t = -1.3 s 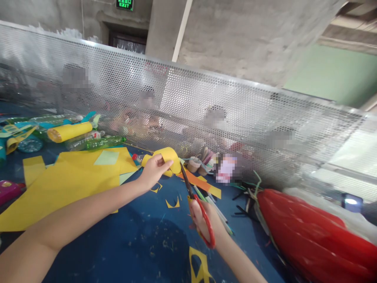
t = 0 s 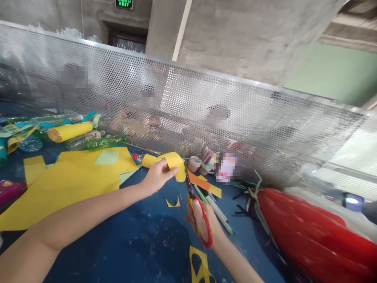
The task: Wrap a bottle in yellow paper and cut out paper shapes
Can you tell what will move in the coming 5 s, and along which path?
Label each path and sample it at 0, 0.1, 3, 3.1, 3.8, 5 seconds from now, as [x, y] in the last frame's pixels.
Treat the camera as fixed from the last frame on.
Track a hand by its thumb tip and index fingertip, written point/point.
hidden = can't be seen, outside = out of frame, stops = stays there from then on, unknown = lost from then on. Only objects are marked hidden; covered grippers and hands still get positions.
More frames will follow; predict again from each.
rounded yellow paper cutout: [174, 161] [174, 161] [183, 196] [183, 196] [185, 198] [173, 203]
left hand: [180, 170]/[179, 167] [180, 170]/[180, 167] [183, 178]/[180, 178] [183, 178]/[180, 179] [183, 178]/[180, 180] [178, 184]/[177, 185]
right hand: [194, 195]/[193, 216] [193, 196]/[194, 217] [191, 193]/[184, 205] [191, 193]/[184, 206] [191, 193]/[188, 209] unknown

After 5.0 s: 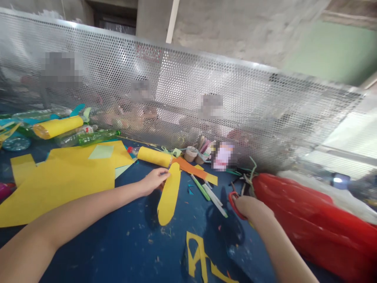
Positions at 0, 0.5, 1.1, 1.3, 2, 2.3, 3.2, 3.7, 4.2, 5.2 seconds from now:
rounded yellow paper cutout: [170, 193] [169, 196] [168, 197] [168, 197] [169, 191] [173, 184] [176, 188] [180, 191] [183, 187] [183, 187]
left hand: [174, 174]/[173, 176] [173, 175]/[172, 176] [172, 174]/[172, 176] [172, 175]/[172, 176] [172, 179]/[172, 178] [174, 180]/[174, 180] [178, 192]/[180, 188] [179, 197]/[179, 191] [177, 188]/[175, 187] [178, 190]/[173, 189]

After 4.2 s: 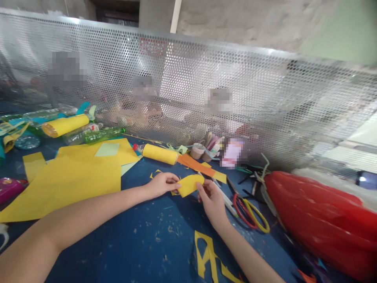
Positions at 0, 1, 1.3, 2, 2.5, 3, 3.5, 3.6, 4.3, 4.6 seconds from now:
right hand: [197, 182]/[198, 186] [197, 182]/[199, 185] [186, 190]/[187, 195] [182, 192]/[181, 198] [183, 192]/[182, 199] [182, 192]/[181, 196] stops

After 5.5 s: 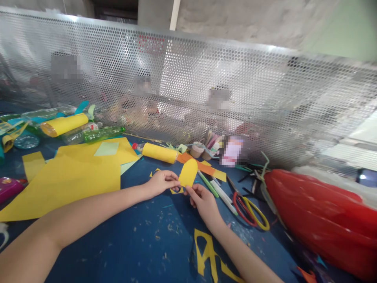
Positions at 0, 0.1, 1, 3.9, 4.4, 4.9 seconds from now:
red and yellow scissors: [243, 206] [243, 206] [243, 206] hidden [206, 198] [195, 203]
rounded yellow paper cutout: [188, 174] [188, 173] [181, 175] [174, 175] [165, 168] [165, 178]
left hand: [183, 183]/[179, 181] [183, 183]/[179, 181] [183, 181]/[182, 174] [175, 175]/[183, 160] [163, 171]/[178, 154] [164, 184]/[183, 164]
right hand: [186, 185]/[187, 193] [187, 185]/[188, 192] [187, 187]/[191, 181] unknown

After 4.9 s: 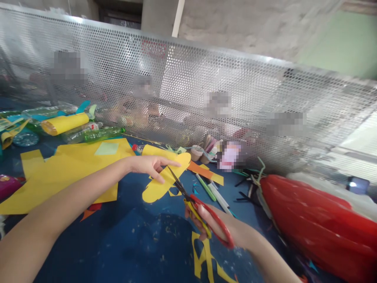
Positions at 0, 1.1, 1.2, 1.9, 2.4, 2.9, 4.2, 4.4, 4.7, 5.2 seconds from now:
red and yellow scissors: [194, 206] [192, 207] [191, 207] [190, 207] [203, 203] [246, 211] [243, 215] stops
rounded yellow paper cutout: [165, 180] [162, 181] [161, 181] [159, 182] [149, 190] [156, 196] [165, 192] [175, 190] [175, 191] [164, 190]
yellow half-oval paper piece: hidden hidden hidden hidden [174, 173] [174, 173] [189, 184] [188, 183] [185, 190] [189, 190]
left hand: [164, 186]/[183, 167] [158, 186]/[179, 168] [158, 185]/[178, 167] [157, 188]/[179, 172] [155, 190]/[176, 174] [163, 195]/[182, 174] [175, 185]/[176, 182] [180, 180]/[177, 176] [182, 185]/[179, 177] [173, 190]/[177, 188]
right hand: [196, 204]/[191, 222] [191, 211]/[196, 225] [190, 212]/[196, 225] [184, 212]/[198, 225] [198, 214]/[204, 221] [238, 202]/[252, 217] [193, 190]/[195, 188] [185, 191]/[184, 193] [180, 199]/[183, 204] [189, 190]/[190, 190]

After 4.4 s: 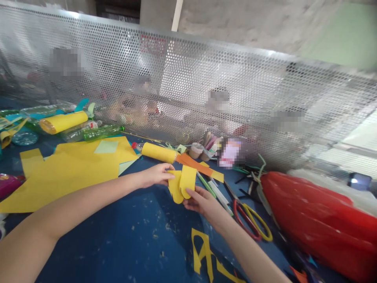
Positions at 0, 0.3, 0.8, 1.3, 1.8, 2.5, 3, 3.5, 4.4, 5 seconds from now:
rounded yellow paper cutout: [175, 187] [175, 189] [164, 187] [165, 181] [149, 176] stops
yellow half-oval paper piece: [188, 181] [184, 188] [189, 187] [181, 200] [176, 201] [167, 209] stops
orange paper strip: [196, 164] [196, 164] [196, 164] [196, 164] [196, 164] [192, 163] [204, 153] [181, 172] [168, 183] [166, 183]
yellow paper strip: [217, 175] [217, 175] [217, 175] [217, 175] [217, 175] [217, 175] [217, 175] [217, 175] [217, 175] [204, 161]
left hand: [179, 178]/[176, 173] [181, 182]/[179, 175] [172, 187]/[176, 185] [163, 178]/[174, 174] [171, 190]/[172, 185] [166, 191]/[174, 189] [163, 191]/[173, 191] [169, 186]/[172, 182] [167, 190]/[173, 180] [165, 189]/[173, 180]
right hand: [185, 188]/[183, 190] [179, 196]/[182, 201] [189, 187]/[190, 188] [184, 197]/[189, 201] [178, 199]/[183, 206] [209, 177]/[205, 170] [222, 163]/[220, 161] [190, 187]/[187, 187] [209, 168]/[206, 164] [217, 166]/[210, 160]

